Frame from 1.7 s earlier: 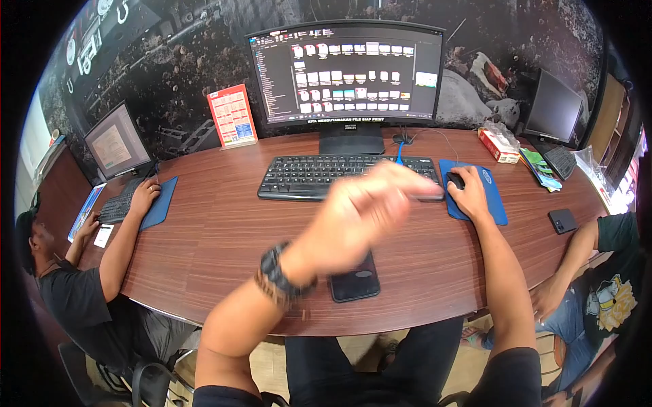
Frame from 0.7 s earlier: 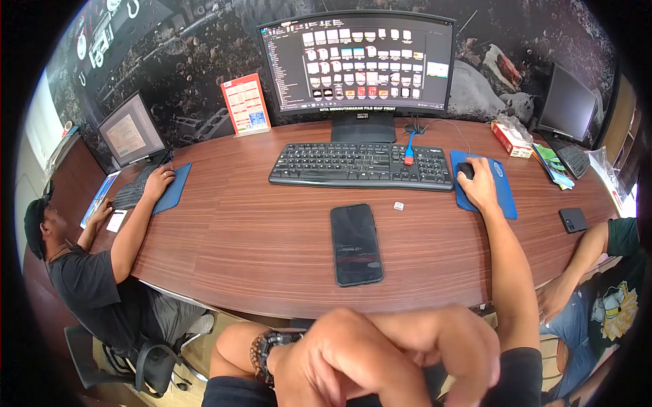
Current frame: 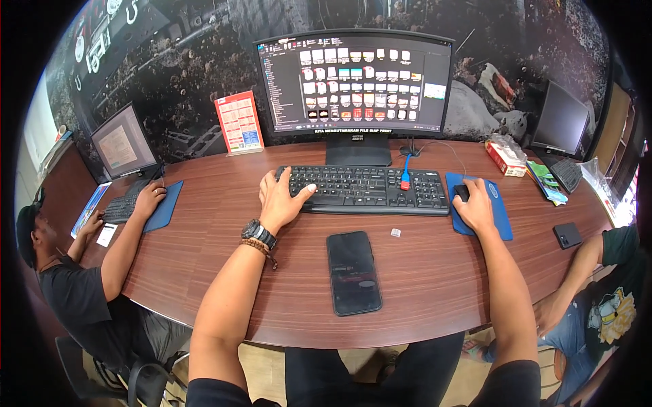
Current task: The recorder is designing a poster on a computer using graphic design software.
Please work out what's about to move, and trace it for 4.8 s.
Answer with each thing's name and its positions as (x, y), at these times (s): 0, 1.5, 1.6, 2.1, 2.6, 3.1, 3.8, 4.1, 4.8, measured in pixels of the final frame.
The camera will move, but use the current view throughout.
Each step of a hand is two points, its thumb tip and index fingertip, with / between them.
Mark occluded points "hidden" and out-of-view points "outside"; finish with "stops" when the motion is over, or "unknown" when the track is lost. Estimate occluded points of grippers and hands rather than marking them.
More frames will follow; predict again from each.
left hand: (312, 188)/(288, 169) (322, 199)/(308, 184) stops

